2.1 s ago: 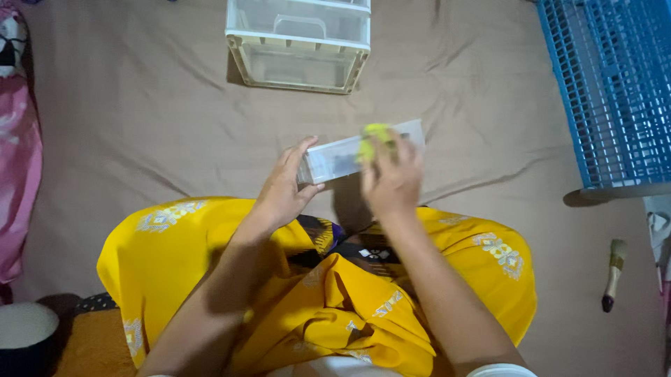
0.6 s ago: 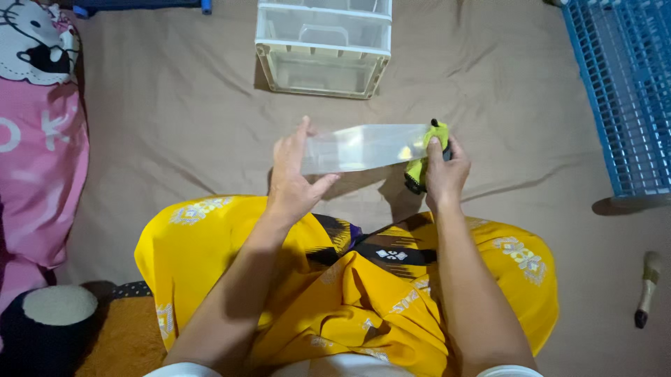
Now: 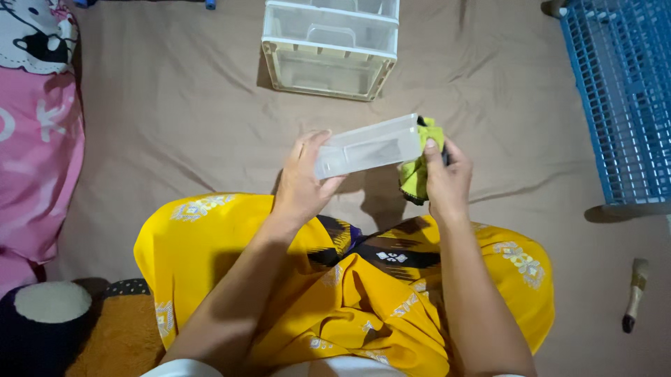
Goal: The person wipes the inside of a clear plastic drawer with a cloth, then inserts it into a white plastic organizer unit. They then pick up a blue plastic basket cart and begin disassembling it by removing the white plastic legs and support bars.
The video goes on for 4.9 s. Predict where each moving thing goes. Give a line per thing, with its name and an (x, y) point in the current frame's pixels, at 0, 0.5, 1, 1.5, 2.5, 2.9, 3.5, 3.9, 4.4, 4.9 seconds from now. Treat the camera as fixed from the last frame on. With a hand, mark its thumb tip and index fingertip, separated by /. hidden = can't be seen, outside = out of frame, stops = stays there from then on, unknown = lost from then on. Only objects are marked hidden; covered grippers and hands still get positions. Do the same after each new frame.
clear plastic drawer: (367, 147) (378, 152) (386, 151) (383, 181) (373, 183) (374, 161) (373, 132) (362, 148) (369, 151) (362, 154)
yellow-green and black cloth: (421, 159) (424, 144) (372, 167) (464, 162) (439, 169) (425, 141) (462, 130) (400, 132) (403, 141) (413, 161)
left hand: (344, 173)/(328, 131) (359, 181)/(344, 143) (349, 188)/(346, 144) (336, 187)/(354, 149) (337, 183)/(357, 149) (348, 178)/(337, 127) (342, 169)/(317, 118) (339, 176)/(318, 158) (332, 179)/(318, 161) (327, 188)/(314, 171)
right hand: (429, 142)/(424, 133) (408, 164)/(414, 138) (366, 191)/(366, 167) (477, 145)/(470, 136) (431, 160)/(428, 142) (412, 164)/(424, 130) (455, 143)/(469, 113) (396, 145)/(406, 120) (393, 157)/(400, 137) (403, 172)/(416, 156)

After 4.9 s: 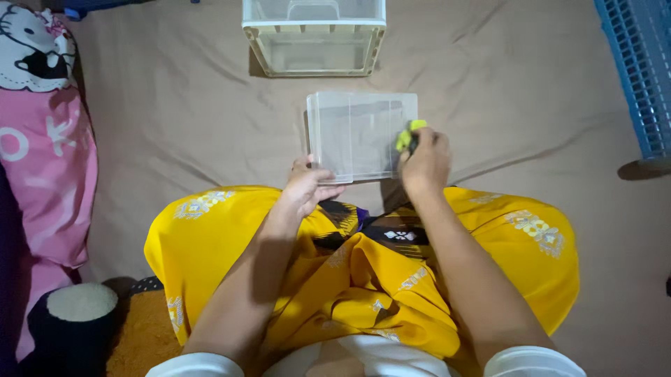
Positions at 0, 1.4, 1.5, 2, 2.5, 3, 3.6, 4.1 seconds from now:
clear plastic drawer: (362, 136) (371, 134) (371, 135) (362, 116) (374, 134) (420, 138) (430, 142) (409, 143)
yellow-green and black cloth: (411, 137) (391, 101) (431, 106) (457, 120) (458, 139) stops
white plastic drawer organizer: (313, 31) (313, 31) (313, 31) (313, 31) (313, 31) (313, 31) outside (285, 41)
clear plastic drawer: (313, 10) (313, 10) (313, 10) (313, 10) (313, 10) (313, 10) (320, 53) (330, 125)
left hand: (328, 174)/(315, 158) (340, 170)/(320, 141) (339, 173)/(316, 141) (336, 160)/(308, 129) (347, 147)/(350, 128) (238, 47)/(236, 47) (266, 75)/(259, 55) (289, 147)/(252, 93)
right hand: (404, 150)/(417, 132) (396, 119)/(400, 95) (432, 107)/(439, 88) (433, 129)/(453, 105) (343, 197)/(381, 143) (464, 133)/(472, 126) (507, 137)/(469, 124) (494, 135)/(471, 118)

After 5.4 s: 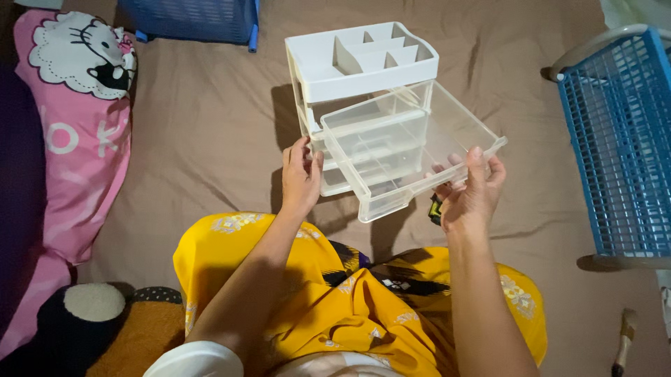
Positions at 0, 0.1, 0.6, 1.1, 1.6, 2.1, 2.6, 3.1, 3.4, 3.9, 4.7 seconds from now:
clear plastic drawer: (409, 150) (409, 149) (403, 149) (399, 153) (394, 143) (381, 132) (375, 126) (373, 129) (374, 146) (358, 175) hidden
white plastic drawer organizer: (362, 103) (361, 102) (362, 103) (363, 107) (366, 103) (361, 98) (363, 101) (367, 105) (380, 109) (393, 125) (411, 126)
left hand: (319, 154)/(306, 137) (318, 150)/(306, 135) (320, 145)/(308, 126) (317, 144)/(311, 130) (321, 145)/(317, 133) (320, 151)/(309, 128) (320, 148)/(310, 128) (319, 154)/(312, 134) (317, 157)/(312, 134) (306, 161)/(307, 144) (335, 174)/(328, 142)
right hand: (473, 150)/(489, 157) (474, 150)/(489, 157) (467, 150)/(484, 157) (463, 145)/(480, 155) (448, 135)/(465, 148) (438, 134)/(442, 131) (428, 129)/(434, 119) (422, 128)/(436, 111) (424, 149)/(441, 130) (403, 191)/(423, 177) (362, 224)/(378, 203)

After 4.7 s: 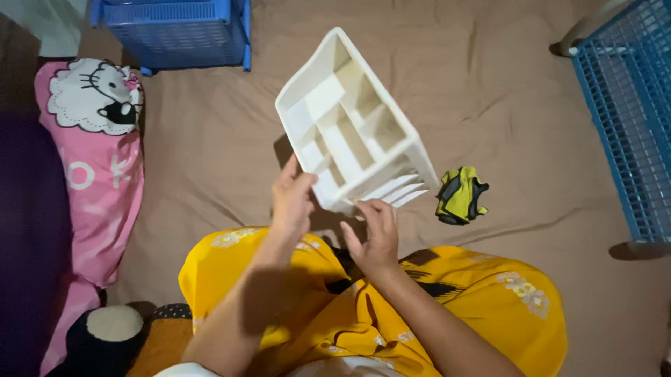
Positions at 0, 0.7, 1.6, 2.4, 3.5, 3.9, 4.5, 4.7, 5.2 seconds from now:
clear plastic drawer: hidden hidden hidden (342, 158) (342, 132) (363, 134) (370, 114) (373, 106) (366, 97)
white plastic drawer organizer: (354, 128) (364, 143) (400, 157) (400, 157) (360, 133) (368, 138) (364, 137) (365, 130) (360, 127)
clear plastic drawer: hidden (299, 148) (319, 158) (338, 167) (302, 179) (318, 184) (343, 180) (347, 167) (344, 160)
left hand: (315, 179)/(308, 148) (315, 167)/(319, 139) (292, 164)/(297, 165) (329, 168)/(328, 166) (302, 187)/(299, 184) (320, 199)/(320, 197) (354, 197)/(349, 200) (361, 182)/(352, 187) (289, 144)/(288, 137)
right hand: (347, 226)/(359, 204) (418, 191)/(415, 186) (449, 186)/(449, 171) (434, 193)/(444, 167) (457, 124)/(444, 118) (459, 168)/(444, 156) (399, 160)/(407, 147) (400, 157)/(402, 147) (384, 185)/(380, 181)

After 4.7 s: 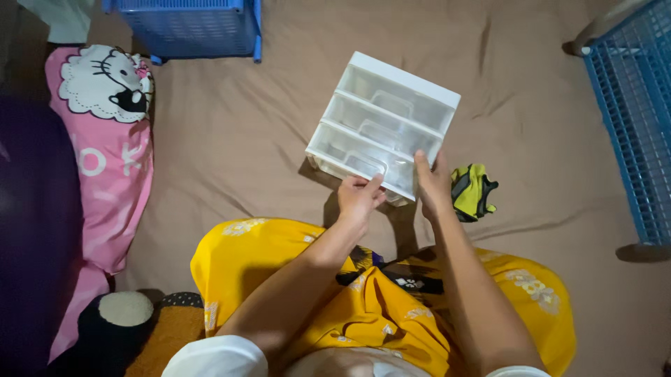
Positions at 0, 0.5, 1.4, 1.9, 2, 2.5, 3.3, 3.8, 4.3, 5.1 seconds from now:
clear plastic drawer: (395, 101) (390, 94) outside outside outside outside outside stops
yellow-green and black cloth: (472, 193) (472, 193) (472, 193) (472, 193) (472, 193) (472, 193) (510, 172) (535, 221) stops
white plastic drawer organizer: (384, 126) (379, 121) outside outside outside outside stops
light blue basket rack with white legs: (634, 120) (634, 120) (634, 120) (634, 120) (634, 120) (634, 120) (634, 120) (634, 120) outside (582, 41)
clear plastic drawer: (365, 161) (362, 154) (333, 16) outside outside outside stops
left hand: (379, 176)/(370, 180) (311, 136)/(309, 129) (293, 38)/(262, 14) (289, 18)/outside (292, 21)/outside (342, 127)/(344, 122) (467, 165)/(470, 170) (494, 140)/(494, 143) (476, 115)/(478, 115) (391, 3)/outside
right hand: (420, 152)/(422, 143) (403, 179)/(398, 175) (387, 33)/(379, 31) outside outside (435, 113)/(438, 108) (482, 185)/(483, 169) (605, 138)/(637, 127) (633, 121)/(665, 124) (577, 118)/(607, 112)

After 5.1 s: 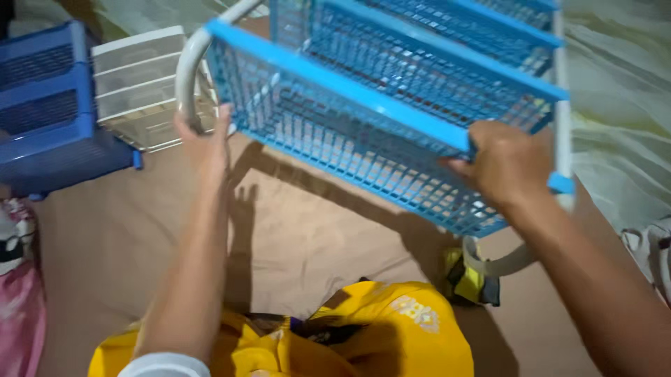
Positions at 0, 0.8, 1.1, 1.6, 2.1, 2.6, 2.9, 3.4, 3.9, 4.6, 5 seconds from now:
clear plastic drawer: (138, 54) (138, 54) hidden hidden hidden hidden hidden hidden hidden hidden (208, 29)
yellow-green and black cloth: (472, 276) (472, 276) (472, 276) (545, 275) (491, 197) (491, 197) (491, 197) (491, 197) (491, 197) hidden hidden
white plastic drawer organizer: (149, 89) (149, 89) (149, 89) (149, 89) (149, 89) (149, 89) (149, 89) (149, 89) (149, 89) (177, 83) (211, 78)
light blue basket rack with white legs: (393, 99) (353, 128) (365, 147) (385, 142) (348, 102) (333, 82) (342, 97) (309, 119) (303, 121) (294, 136) (294, 136)
dark blue plastic basket cart: (52, 110) (52, 110) (52, 110) (52, 110) (52, 110) (52, 110) (52, 110) (52, 110) (52, 110) (52, 110) (24, 132)
clear plastic drawer: (142, 101) (142, 101) (142, 101) (142, 101) (142, 101) (142, 101) (142, 101) (142, 101) (142, 101) (168, 87) (207, 93)
left hand: (227, 107)/(181, 103) (213, 228)/(203, 221) (220, 231)/(212, 232) (286, 234)/(257, 203) (342, 158)/(332, 132) (335, 108)/(327, 93) (335, 150)/(327, 117) (187, 212)/(198, 217) (184, 196)/(193, 201) (7, 116)/(50, 149) (43, 117)/(56, 152)
right hand: (447, 161)/(471, 148) (485, 210)/(516, 190) (514, 243)/(521, 228) (508, 275)/(524, 255) (575, 325)/(591, 315) (643, 190)/(661, 171) (497, 167)/(522, 145) (467, 171)/(471, 177) (456, 151)/(476, 143) (215, 80)/(231, 89) (249, 89)/(257, 90)

